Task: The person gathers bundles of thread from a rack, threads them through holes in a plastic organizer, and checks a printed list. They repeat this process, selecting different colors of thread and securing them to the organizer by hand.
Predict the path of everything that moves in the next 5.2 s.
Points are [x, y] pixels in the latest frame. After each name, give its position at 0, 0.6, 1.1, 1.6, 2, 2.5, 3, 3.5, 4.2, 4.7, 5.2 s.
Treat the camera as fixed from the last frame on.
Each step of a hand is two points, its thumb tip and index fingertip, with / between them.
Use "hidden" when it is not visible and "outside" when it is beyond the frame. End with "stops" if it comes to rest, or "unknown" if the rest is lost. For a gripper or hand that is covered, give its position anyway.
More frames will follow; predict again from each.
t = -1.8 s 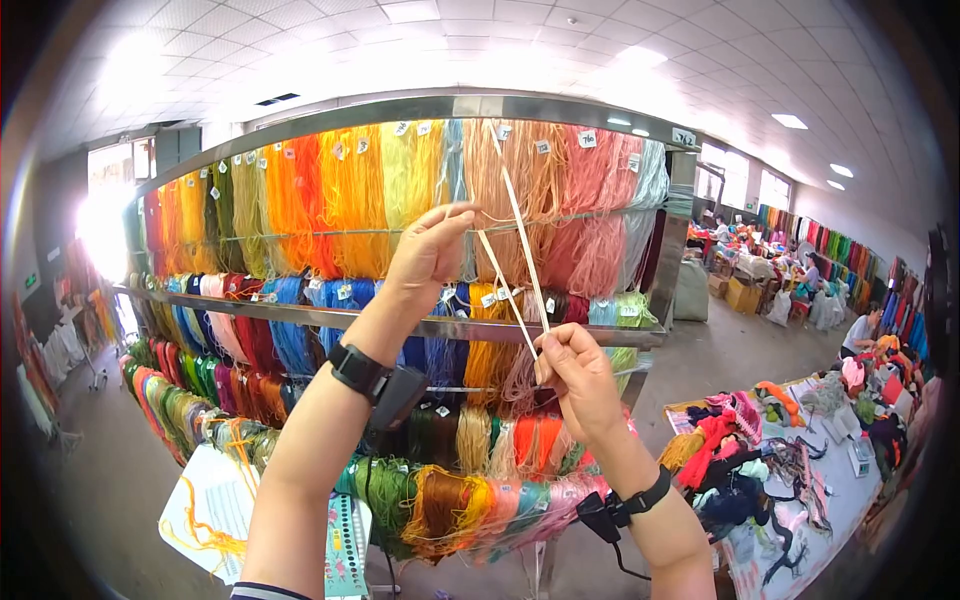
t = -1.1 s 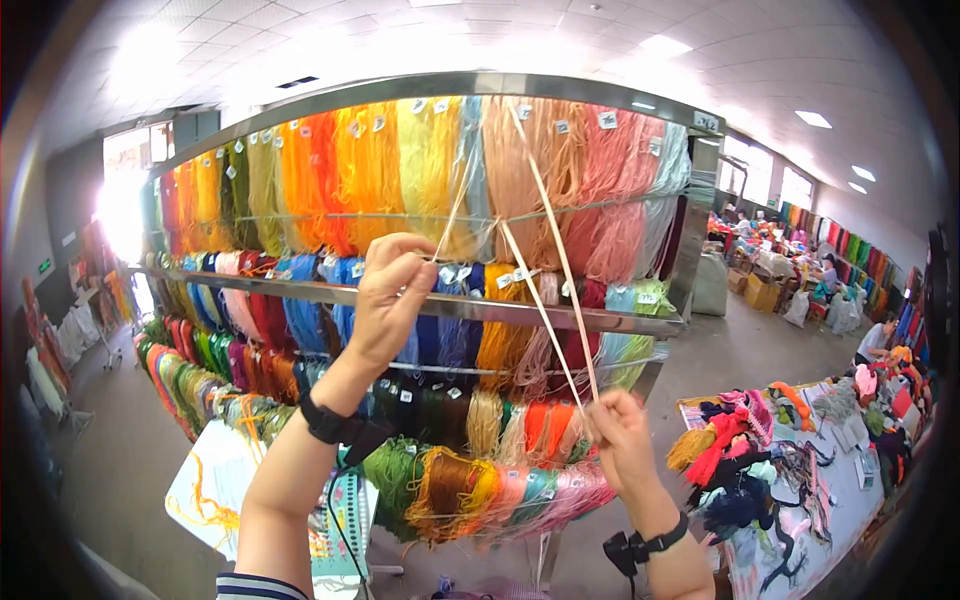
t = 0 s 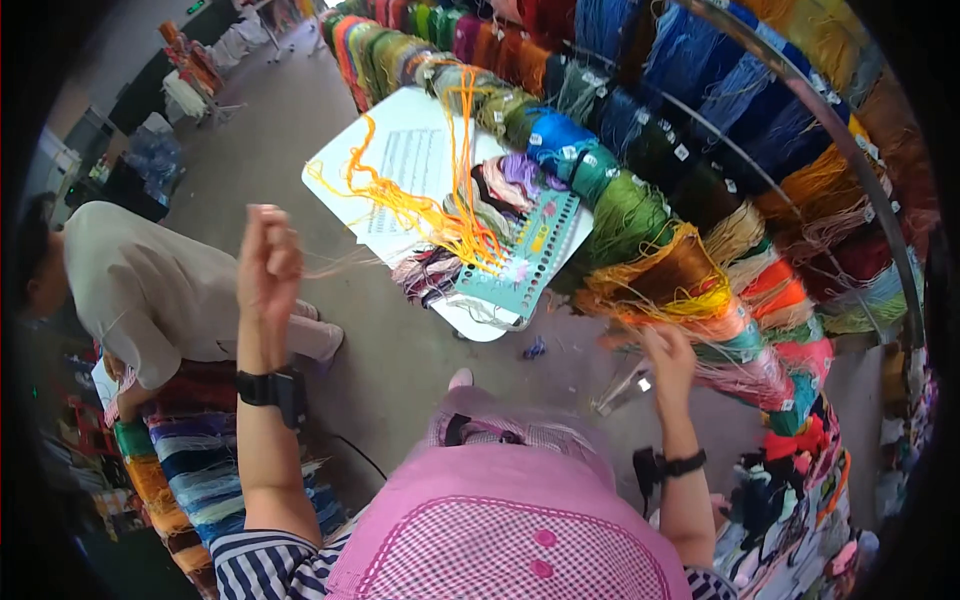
teal plastic thread organizer: [528, 252] [528, 252] [542, 239] [552, 244] [553, 246] [557, 245] [558, 248] [549, 228] [544, 247] stops
peach thread bundle: [338, 267] [477, 279] [492, 291] [509, 300] [506, 301] [498, 306] [391, 264] [347, 234] hidden hidden hidden
left hand: [247, 212]/[263, 224] [456, 267]/[465, 270] [469, 270]/[477, 271] [489, 284]/[485, 291] [486, 276]/[487, 285] [491, 297]/[504, 293] [300, 201]/[286, 214] [193, 123]/[248, 103] [593, 72]/[640, 141] unknown
right hand: [649, 334]/[650, 332] [478, 271]/[485, 273] [478, 289]/[490, 278] [493, 296]/[503, 280] [495, 297]/[504, 280] [494, 287]/[519, 273] [495, 294]/[509, 281] [474, 268]/[488, 245] [726, 180]/[712, 189] [876, 375]/[875, 345] [885, 347]/[884, 332]

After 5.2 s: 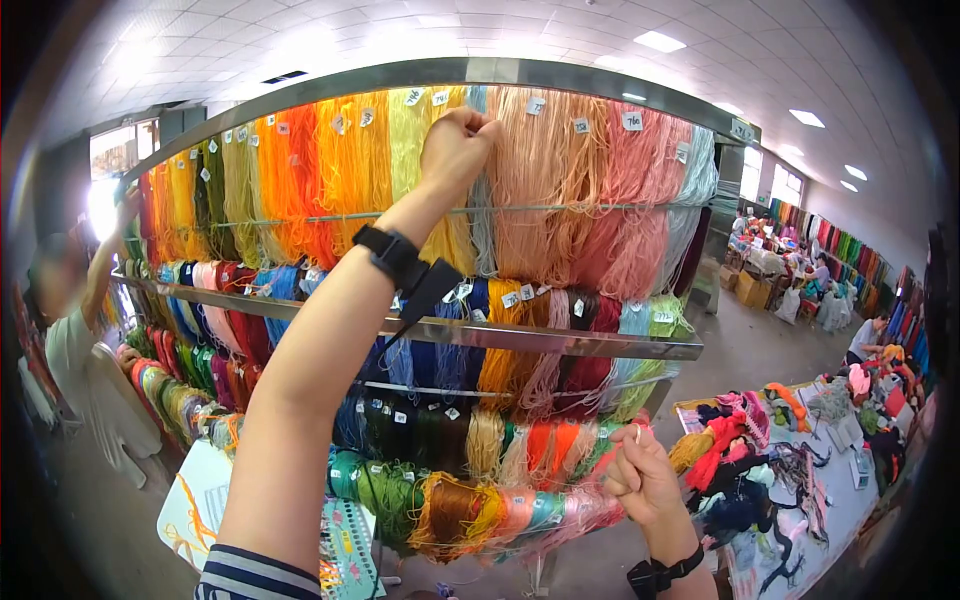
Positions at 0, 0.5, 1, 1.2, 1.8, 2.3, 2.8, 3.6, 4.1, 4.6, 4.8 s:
teal plastic thread organizer: [350, 547] [350, 547] [350, 547] [350, 547] [350, 547] [350, 547] [347, 548] [336, 550] [328, 550] [310, 555] [307, 553]
peach thread bundle: hidden [554, 334] [537, 235] [545, 232] [537, 548] outside [333, 586] [347, 589] [348, 591] [333, 591] [341, 592]
left hand: [498, 124]/[489, 130] [509, 193]/[509, 204] [493, 141]/[478, 146] [495, 143]/[492, 148] [290, 434]/[301, 423] [299, 598]/[308, 594] outside/[334, 590] [334, 588]/[340, 588] [325, 589]/[333, 592] [294, 584]/[302, 585] [335, 593]/[339, 599]
right hand: [631, 438]/[616, 435] [588, 285]/[566, 274] [553, 196]/[536, 193] [554, 197]/[539, 193] [568, 525]/[558, 533] outside [343, 586]/[346, 586] [344, 596]/[345, 587] [346, 597]/[350, 584] [343, 599]/[346, 584] outside/[344, 576]

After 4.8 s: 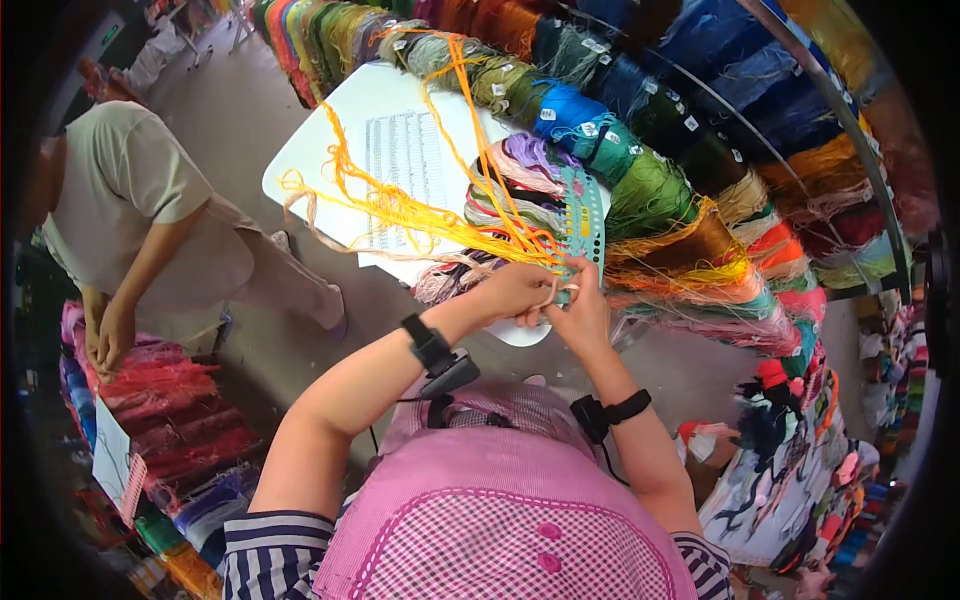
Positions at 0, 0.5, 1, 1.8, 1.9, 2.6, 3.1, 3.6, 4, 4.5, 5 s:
peach thread bundle: [558, 289] [424, 250] [422, 243] hidden hidden hidden hidden hidden hidden hidden hidden
peach thread bundle: hidden hidden hidden hidden hidden hidden hidden hidden [904, 227] [686, 400] [577, 288]
left hand: [555, 291]/[553, 299] [328, 211]/[312, 233] [366, 91]/[376, 103] unknown
right hand: [545, 301]/[569, 268] [550, 298]/[548, 264] [565, 313]/[567, 264] [819, 337]/[820, 327] [830, 332]/[832, 324] unknown

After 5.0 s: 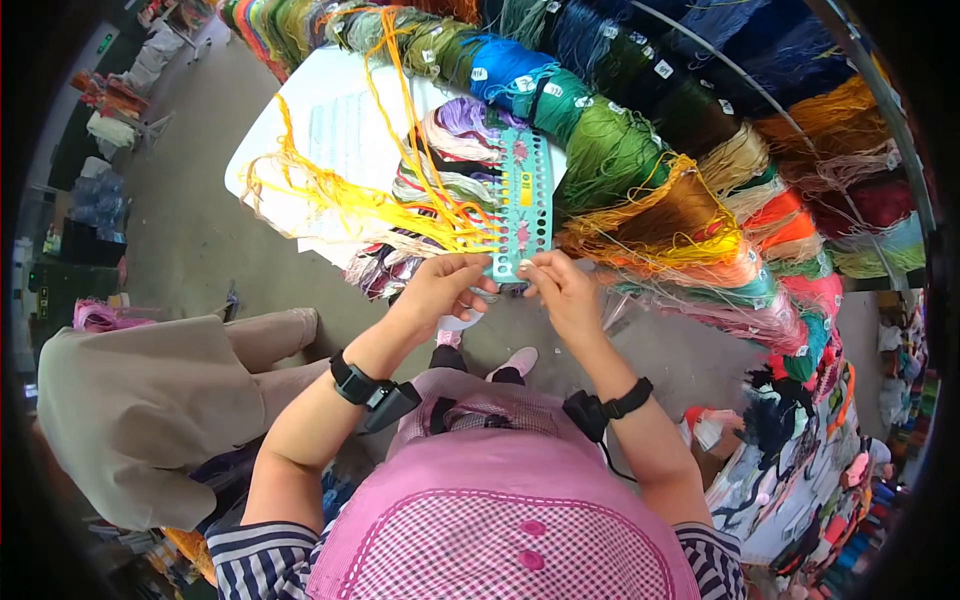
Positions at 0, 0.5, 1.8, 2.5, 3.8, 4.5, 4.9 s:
teal plastic thread organizer: [523, 204] [513, 197] [491, 184] [515, 195] [618, 280] stops
peach thread bundle: [510, 267] [506, 269] [366, 232] [353, 227] hidden hidden hidden
left hand: [479, 267]/[490, 263] [485, 264]/[496, 267] [301, 200]/[310, 222] [310, 220]/[304, 175] [874, 251]/[870, 245] [888, 189]/[886, 163] [883, 191]/[876, 182]
right hand: [531, 268]/[528, 268] [499, 279]/[509, 269] [492, 279]/[483, 241] [521, 272]/[544, 248] [748, 352]/[747, 345] [789, 327]/[787, 325] [788, 329]/[786, 326]

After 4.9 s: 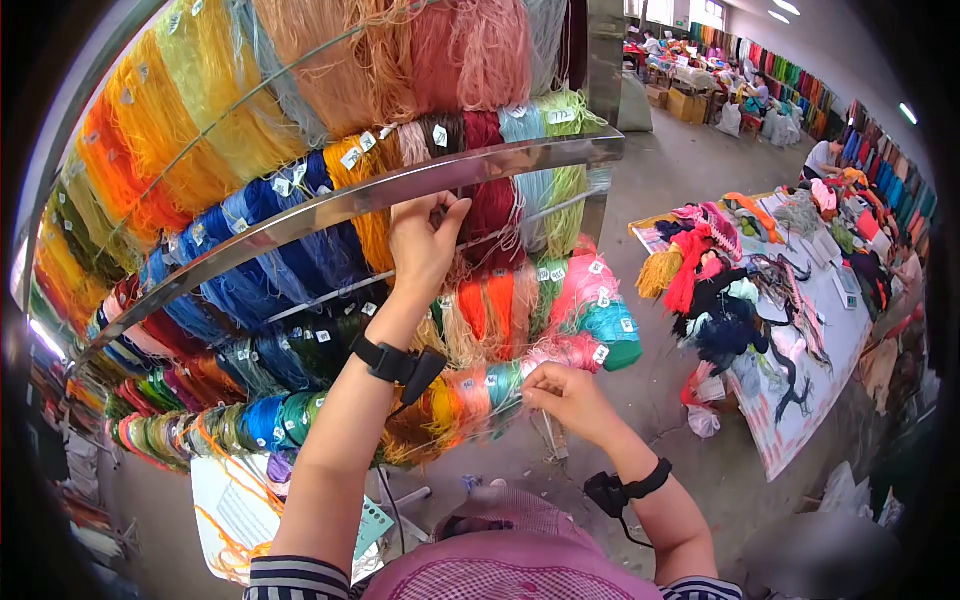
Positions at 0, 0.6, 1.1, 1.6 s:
dark brown thread bundle: [442, 202] [478, 258] [499, 211] [627, 489]
left hand: [459, 205]/[450, 210] [482, 307]/[476, 302] [460, 198]/[449, 174] [440, 215]/[442, 203]
right hand: [529, 396]/[529, 393] [490, 234]/[479, 226] [504, 231]/[504, 241] [645, 503]/[650, 501]

